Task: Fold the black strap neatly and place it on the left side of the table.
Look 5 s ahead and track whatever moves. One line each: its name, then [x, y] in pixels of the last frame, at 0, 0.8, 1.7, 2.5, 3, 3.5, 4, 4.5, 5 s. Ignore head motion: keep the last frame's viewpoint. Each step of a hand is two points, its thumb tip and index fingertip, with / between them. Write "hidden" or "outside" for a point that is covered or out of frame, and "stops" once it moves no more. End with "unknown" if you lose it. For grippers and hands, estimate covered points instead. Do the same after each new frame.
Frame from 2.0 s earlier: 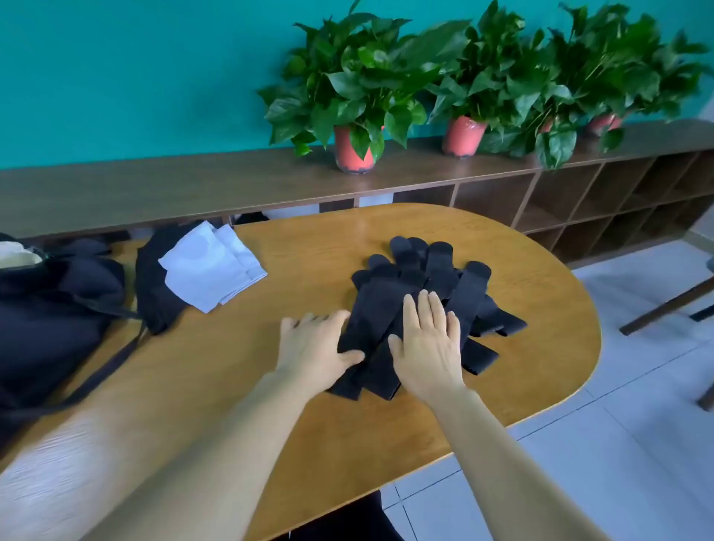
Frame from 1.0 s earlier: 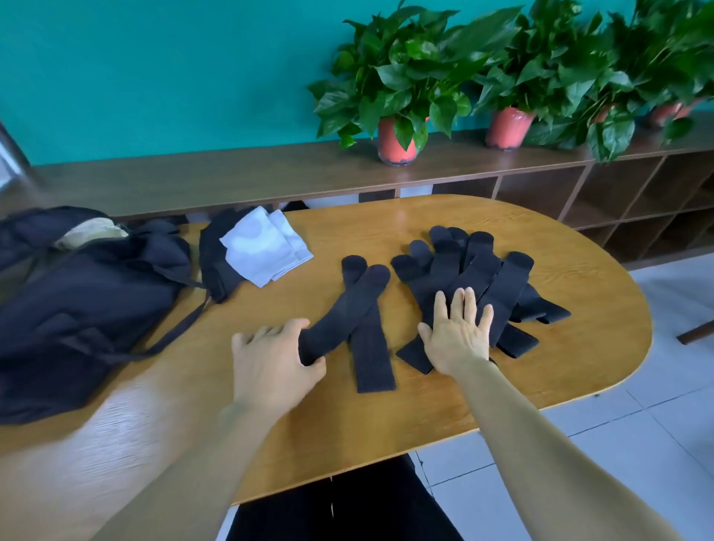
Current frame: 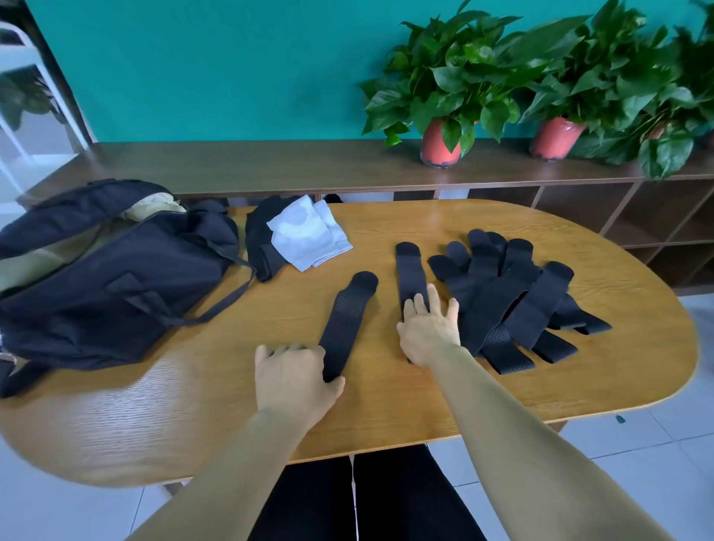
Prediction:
black elastic strap: [347, 322] [338, 342] [332, 338] [330, 335] [326, 325] [325, 324] [327, 342] [324, 331] [324, 328]
black elastic strap: [412, 290] [418, 305] stops
left hand: [343, 365]/[322, 355] [325, 392]/[342, 372] [329, 397]/[342, 386] [321, 410]/[333, 359] [320, 362]/[316, 346] [315, 374]/[321, 350] [321, 387]/[322, 369] [317, 362]/[311, 349] [319, 362]/[315, 340]
right hand: [405, 319]/[411, 297] [350, 394]/[340, 376] [334, 315]/[335, 300] [370, 408]/[349, 359] [347, 357]/[350, 351] [339, 366]/[347, 346] [346, 403]/[339, 382] [343, 355]/[348, 365] [335, 360]/[339, 350]

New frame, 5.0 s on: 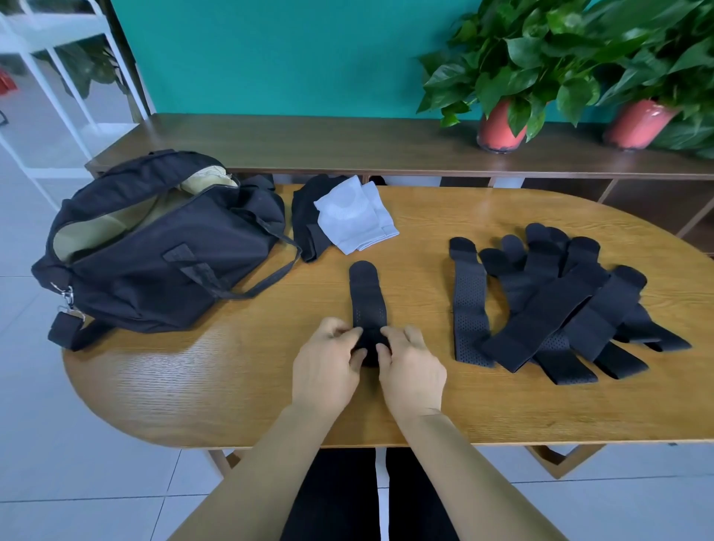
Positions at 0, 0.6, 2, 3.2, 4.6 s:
black elastic strap: [368, 315] [372, 331] [355, 327] [356, 329] [206, 350]
left hand: [361, 349]/[358, 326] [361, 368]/[364, 350] [358, 361]/[355, 329] [344, 328]/[335, 342] [172, 409]/[191, 381]
right hand: [378, 349]/[383, 339] [388, 373]/[382, 348] [379, 359]/[372, 340] [375, 324]/[377, 336] [231, 369]/[212, 352]

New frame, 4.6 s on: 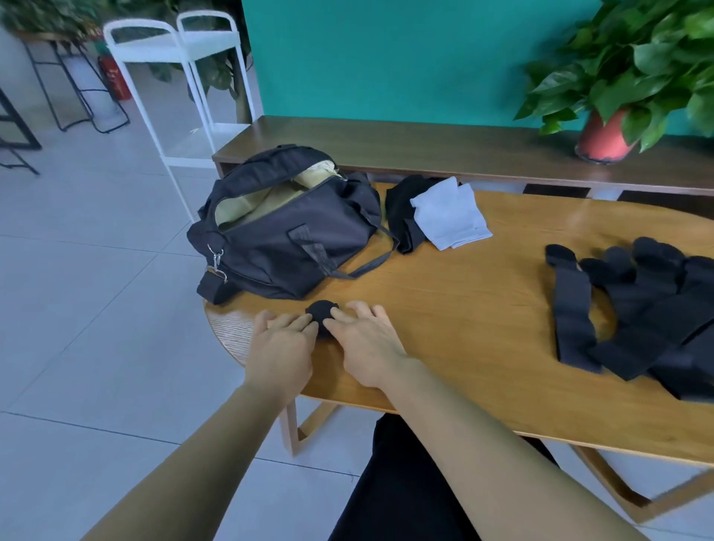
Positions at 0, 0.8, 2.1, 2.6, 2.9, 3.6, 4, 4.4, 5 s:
black elastic strap: [572, 308] [564, 301] [504, 332] [502, 335] [513, 332] [505, 317] [501, 317] [503, 317] [510, 323]
left hand: [290, 364]/[306, 343] [479, 311]/[501, 277] [511, 378]/[518, 359] [519, 372]/[519, 358] [538, 425]/[522, 354] [511, 341]/[501, 314] [509, 335]/[492, 296] [511, 345]/[499, 329] [504, 354]/[508, 351]
right hand: [345, 336]/[328, 319] [558, 342]/[558, 338] [516, 321]/[499, 304] [528, 301]/[504, 277] [561, 385]/[531, 336] [527, 345]/[528, 339] [524, 347]/[526, 340] [519, 360]/[519, 354] [527, 363]/[524, 348]

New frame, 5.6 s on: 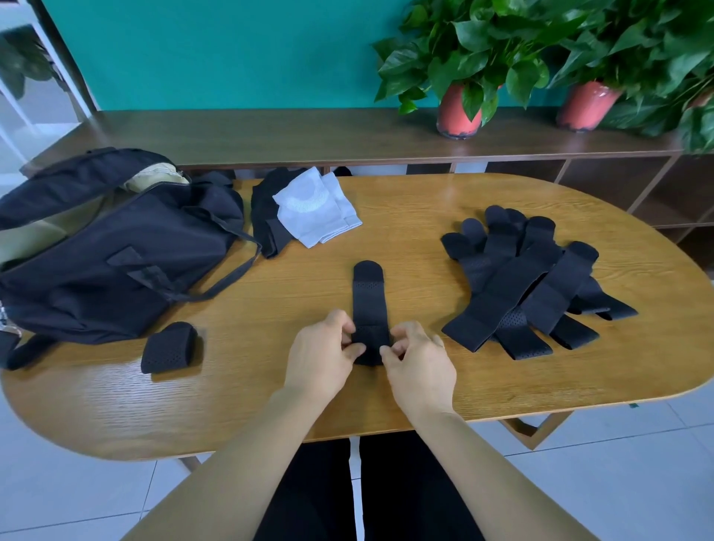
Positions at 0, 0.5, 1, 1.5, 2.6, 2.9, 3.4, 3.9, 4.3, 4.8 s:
black elastic strap: [370, 315] [370, 314] [364, 314] [362, 313] [350, 330] [347, 328] [347, 329] [337, 325] [222, 330] [187, 323]
left hand: [363, 339]/[352, 322] [367, 359]/[370, 327] [355, 339]/[351, 329] [354, 320]/[346, 332] [335, 340]/[339, 343] [331, 323]/[324, 344] [335, 320]/[324, 327] [283, 366]/[298, 342] [176, 381]/[179, 330] [219, 357]/[223, 301]
right hand: [387, 338]/[393, 323] [384, 369]/[385, 355] [385, 332]/[383, 333] [383, 321]/[383, 340] [365, 332]/[367, 327] [363, 321]/[364, 332] [364, 316]/[373, 327] [348, 370]/[342, 353] [235, 350]/[216, 328] [284, 329]/[254, 297]

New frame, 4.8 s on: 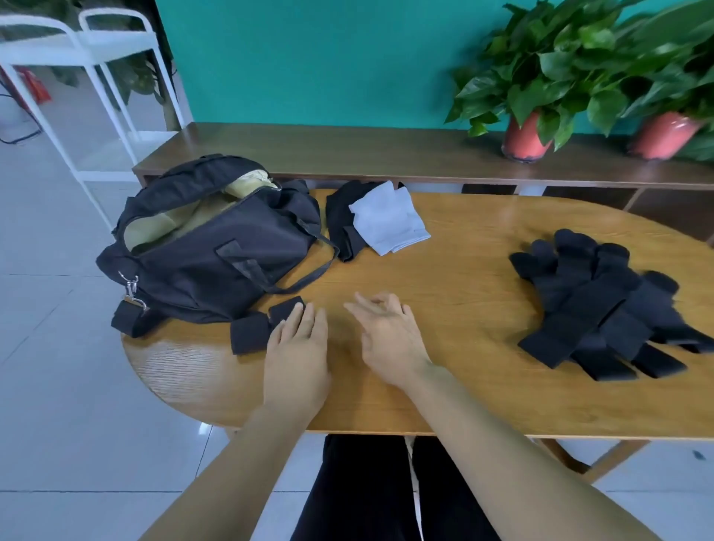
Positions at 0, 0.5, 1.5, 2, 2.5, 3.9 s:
black elastic strap: [580, 316] [574, 317] [483, 326] [481, 321] [446, 325] [450, 318]
left hand: [313, 345]/[320, 295] [549, 333]/[525, 327] [453, 360]/[440, 342] [457, 363]/[485, 346] [457, 383]/[464, 353] [445, 352]/[429, 366]
right hand: [371, 326]/[345, 295] [593, 334]/[608, 307] [586, 337]/[601, 304] [492, 342]/[485, 335] [457, 335]/[439, 309] [473, 346]/[470, 346]

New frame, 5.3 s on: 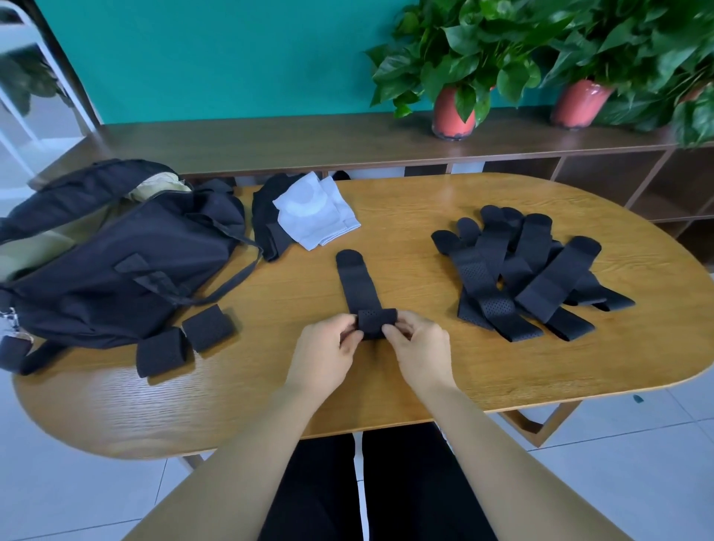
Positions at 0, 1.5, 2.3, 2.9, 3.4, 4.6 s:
black elastic strap: [365, 299] [356, 312] [359, 299] [357, 303] [347, 315] [345, 316]
left hand: [361, 332]/[362, 330] [352, 341]/[360, 325] [344, 318]/[346, 303] [346, 334]/[354, 302] [338, 331]/[343, 322] [333, 316]/[340, 300]
right hand: [386, 325]/[383, 323] [377, 349]/[367, 327] [368, 315]/[377, 303] [366, 322]/[369, 315] [365, 333]/[359, 316] [358, 315]/[352, 305]

